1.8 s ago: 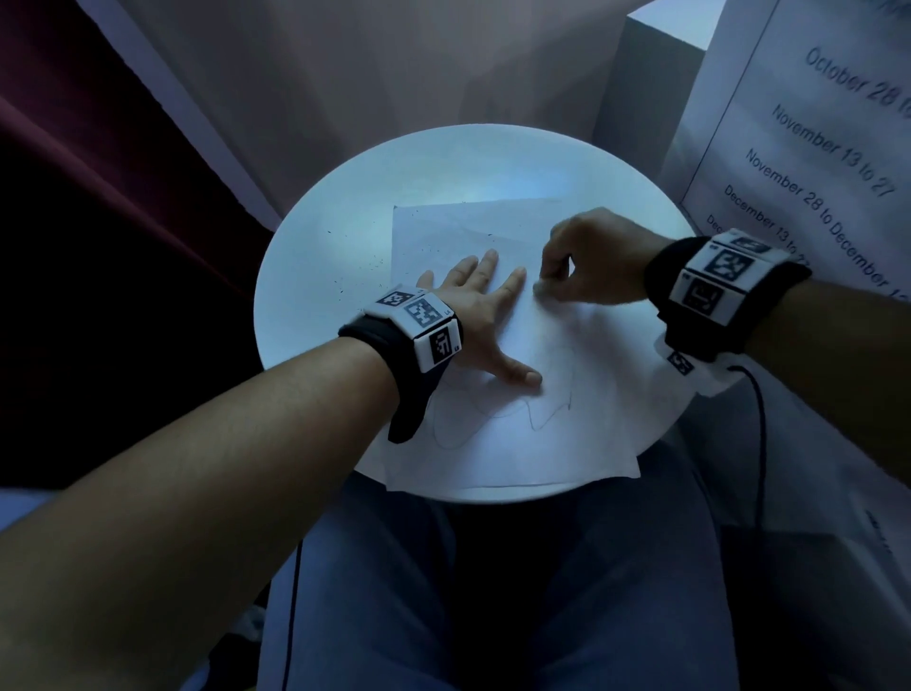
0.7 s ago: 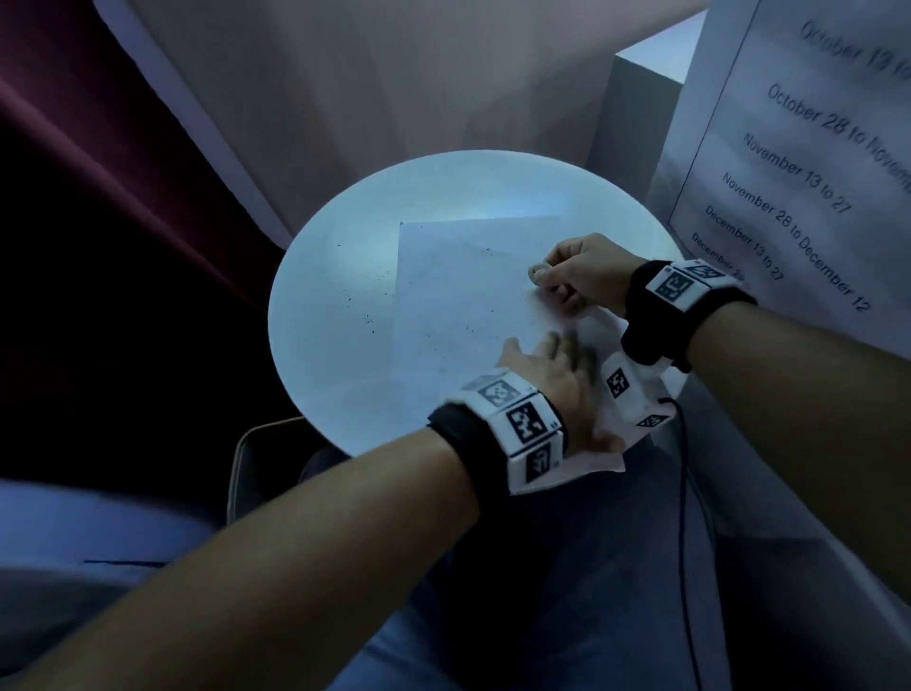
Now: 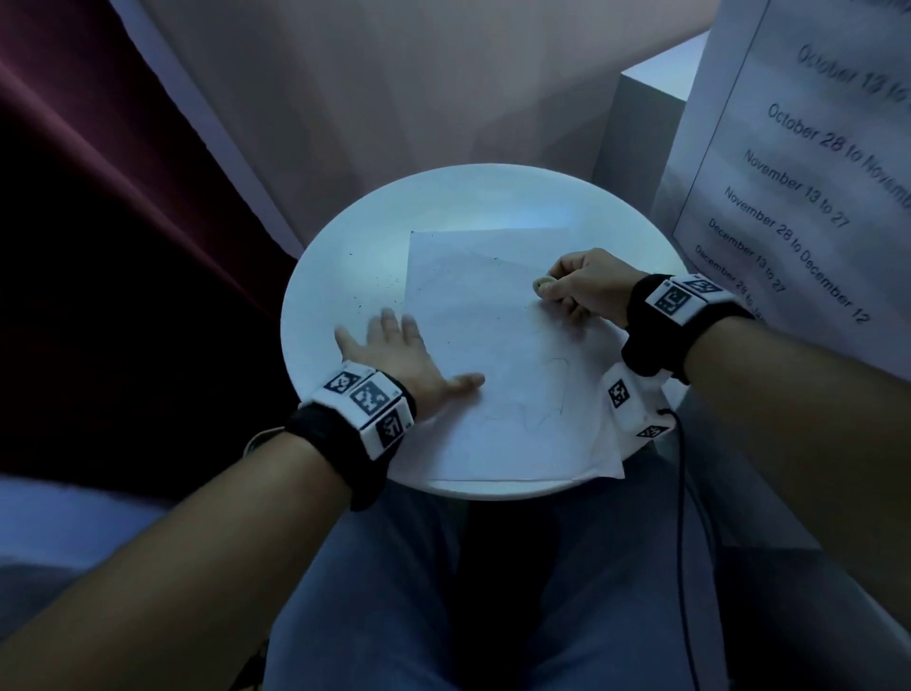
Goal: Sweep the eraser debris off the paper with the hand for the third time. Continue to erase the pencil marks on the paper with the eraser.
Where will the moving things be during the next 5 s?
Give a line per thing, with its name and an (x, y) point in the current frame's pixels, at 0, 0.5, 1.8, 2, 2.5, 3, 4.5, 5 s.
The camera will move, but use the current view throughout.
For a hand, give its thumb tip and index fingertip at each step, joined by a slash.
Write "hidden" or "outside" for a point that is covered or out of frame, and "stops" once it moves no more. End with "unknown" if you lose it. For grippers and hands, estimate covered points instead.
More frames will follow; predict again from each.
left hand: (484, 380)/(412, 313) (492, 354)/(414, 294) (482, 360)/(422, 296) (467, 419)/(429, 339) (468, 360)/(399, 297) (500, 374)/(462, 296) (444, 414)/(448, 304) (450, 416)/(448, 306)
right hand: (539, 292)/(546, 293) (535, 290)/(548, 291) (533, 286)/(548, 290) (534, 285)/(547, 289) (535, 286)/(549, 289) (535, 287)/(548, 289) (451, 335)/(455, 342) (446, 364)/(456, 374)

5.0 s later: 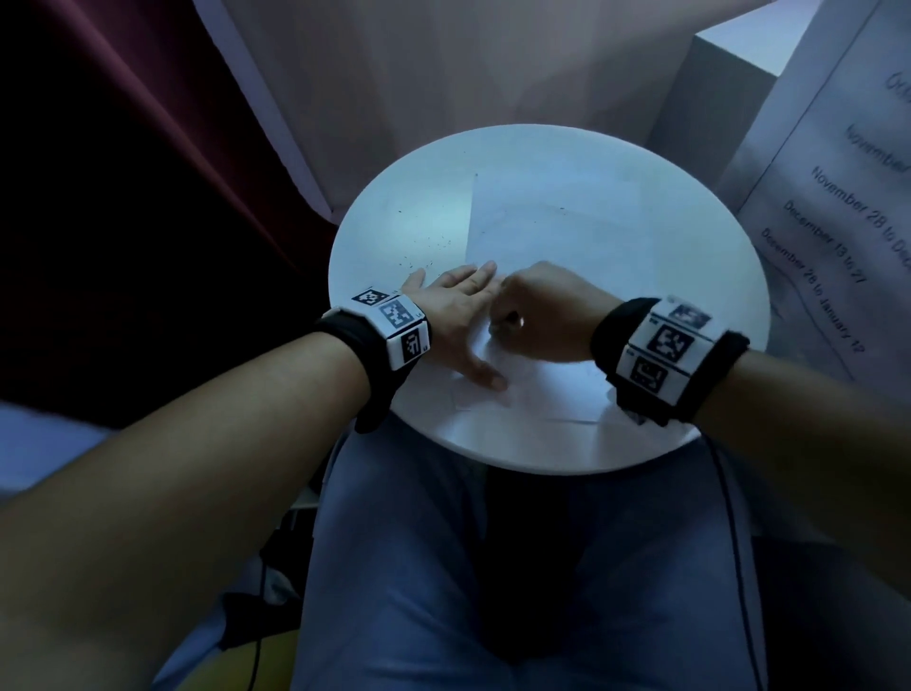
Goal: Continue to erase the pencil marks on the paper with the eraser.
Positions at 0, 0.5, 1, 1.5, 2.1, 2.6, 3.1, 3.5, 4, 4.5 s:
small white eraser: hidden hidden (511, 311) (515, 316) (519, 322) (511, 358) (524, 363) (527, 321) (531, 350) (530, 379)
left hand: (504, 387)/(503, 274) (503, 391)/(503, 273) (500, 401)/(501, 274) (501, 404)/(501, 274) (503, 404)/(501, 273) (501, 406)/(500, 272) (502, 408)/(501, 274) (518, 409)/(525, 284) stops
right hand: (506, 333)/(514, 345) (514, 332)/(518, 343) (520, 313)/(522, 324) (512, 374)/(519, 384) (529, 326)/(531, 336) (525, 358)/(526, 370) (534, 360)/(535, 367) (534, 320)/(535, 332) (544, 349)/(547, 362) (548, 383)/(554, 394)

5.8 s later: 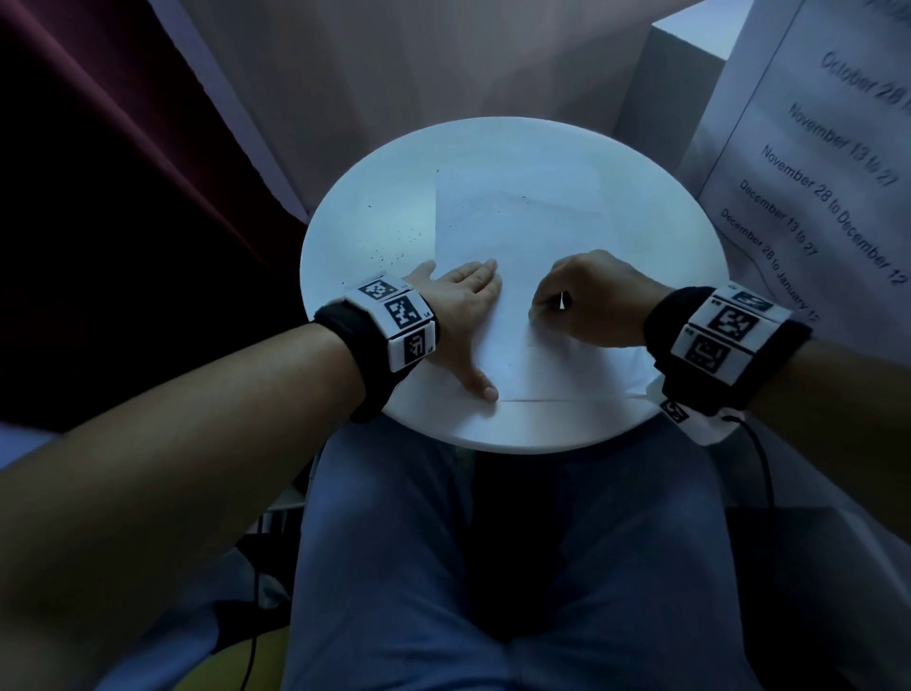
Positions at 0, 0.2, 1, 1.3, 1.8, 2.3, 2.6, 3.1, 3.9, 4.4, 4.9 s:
small white eraser: (534, 313) (530, 321) (536, 332) (541, 322) (521, 327) (529, 305) (531, 345) (545, 316) (554, 304) (557, 310) (551, 361)
left hand: (497, 399)/(499, 268) (517, 398)/(524, 278) (515, 401)/(523, 280) (515, 400)/(523, 279) (541, 384)/(523, 270) (539, 387)/(519, 267) (541, 388)/(522, 268) (540, 387)/(524, 269) (530, 390)/(520, 269) (556, 383)/(540, 268) (558, 388)/(541, 269)
right hand: (542, 312)/(540, 319) (541, 320)/(537, 328) (545, 334)/(543, 343) (548, 324)/(553, 329) (536, 326)/(535, 329) (537, 303)/(538, 305) (540, 342)/(541, 343) (550, 316)/(556, 317) (554, 307)/(556, 306) (569, 307)/(565, 312) (568, 357)/(560, 365)

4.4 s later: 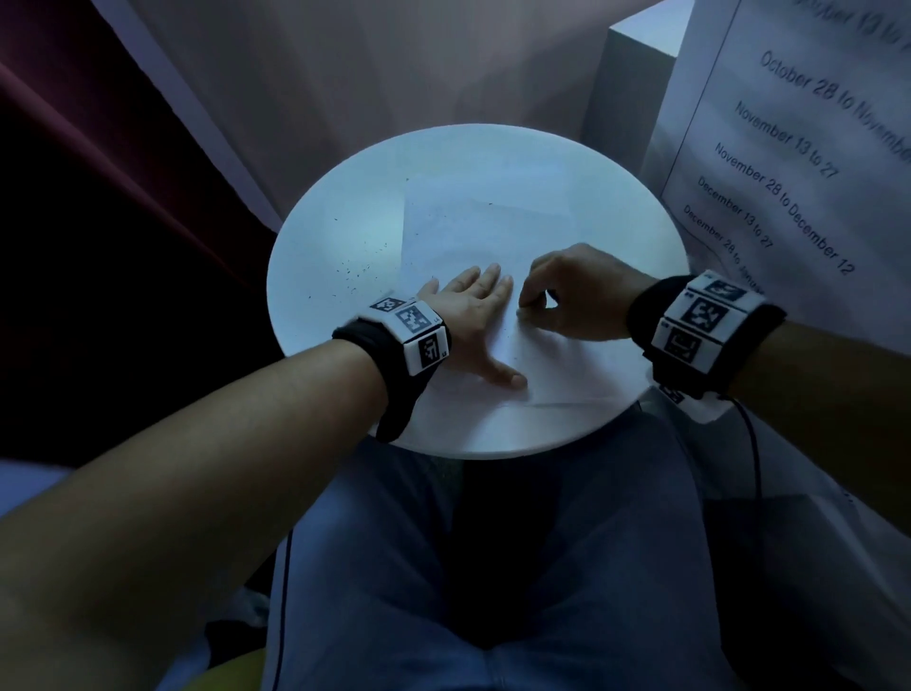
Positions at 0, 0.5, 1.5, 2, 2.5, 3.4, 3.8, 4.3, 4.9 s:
small white eraser: (521, 313) (516, 364) (528, 317) (528, 355) (545, 311) (537, 299) (532, 303) (549, 292) (555, 311)
left hand: (523, 386)/(505, 272) (524, 391)/(506, 273) (524, 390)/(507, 273) (523, 391)/(507, 273) (526, 388)/(503, 278) (546, 373)/(516, 260) (548, 382)/(519, 260) (549, 384)/(532, 265) (550, 386)/(542, 270)
right hand: (532, 310)/(529, 315) (531, 360)/(525, 368) (535, 320)/(540, 322) (537, 350)/(541, 353) (544, 312)/(554, 313) (538, 295)/(542, 293) (541, 299)/(545, 304) (551, 288)/(558, 289) (556, 305)/(559, 305)

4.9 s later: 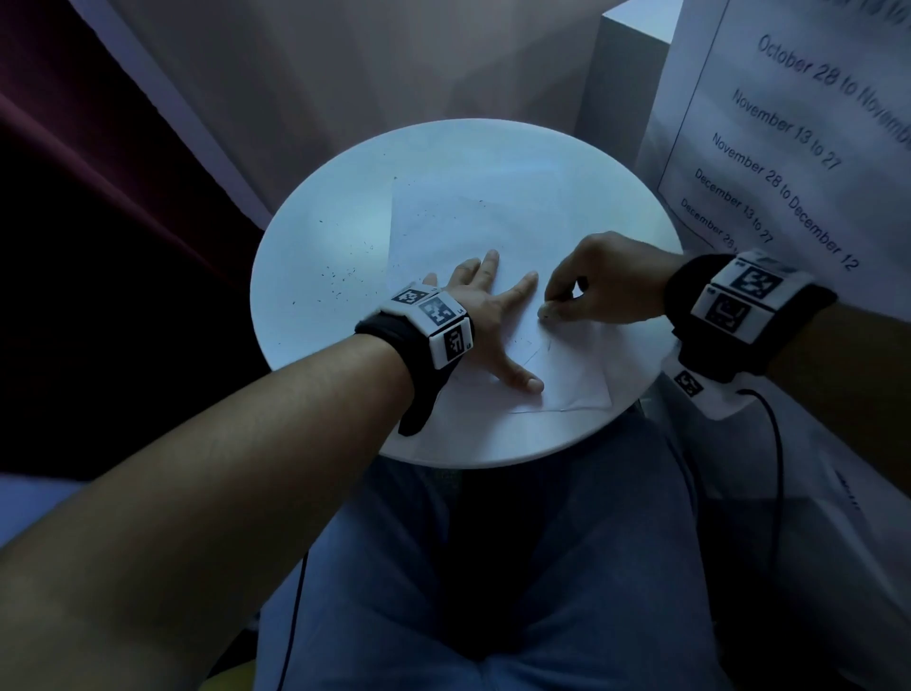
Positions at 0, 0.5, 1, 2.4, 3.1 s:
small white eraser: (545, 313) (554, 286) (540, 346) (537, 328) (553, 328)
left hand: (540, 392)/(533, 270) (540, 393)/(532, 268) (543, 397)/(531, 269) (538, 411)/(548, 295) (538, 412)/(544, 292)
right hand: (546, 307)/(550, 307) (555, 285)/(561, 285) (547, 338)/(547, 339) (539, 332)/(539, 335) (550, 329)/(563, 330)

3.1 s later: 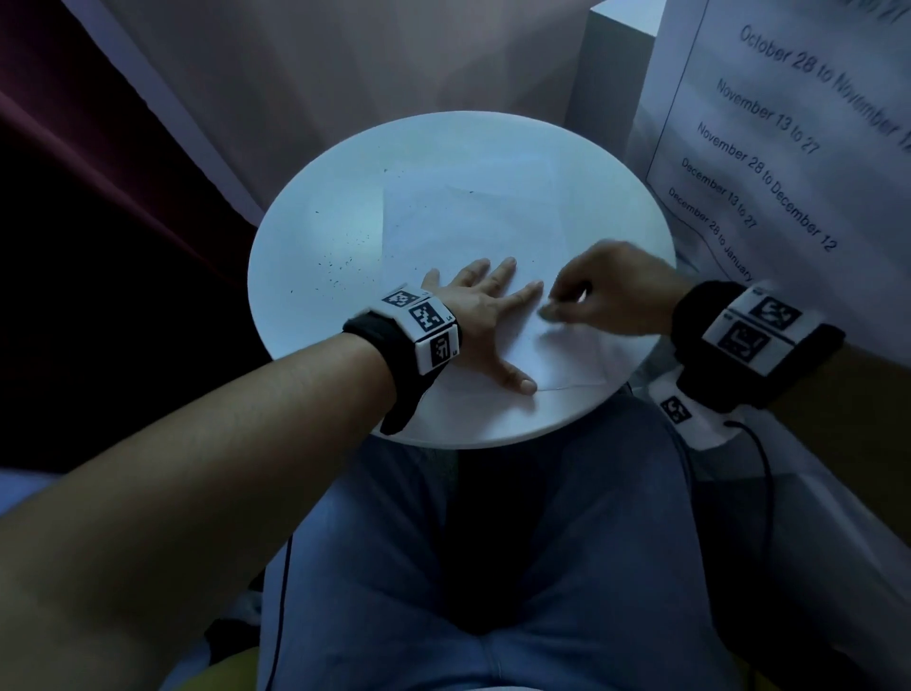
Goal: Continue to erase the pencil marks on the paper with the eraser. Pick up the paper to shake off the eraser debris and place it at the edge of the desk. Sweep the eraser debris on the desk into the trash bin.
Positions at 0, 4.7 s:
small white eraser: (547, 312) (624, 266)

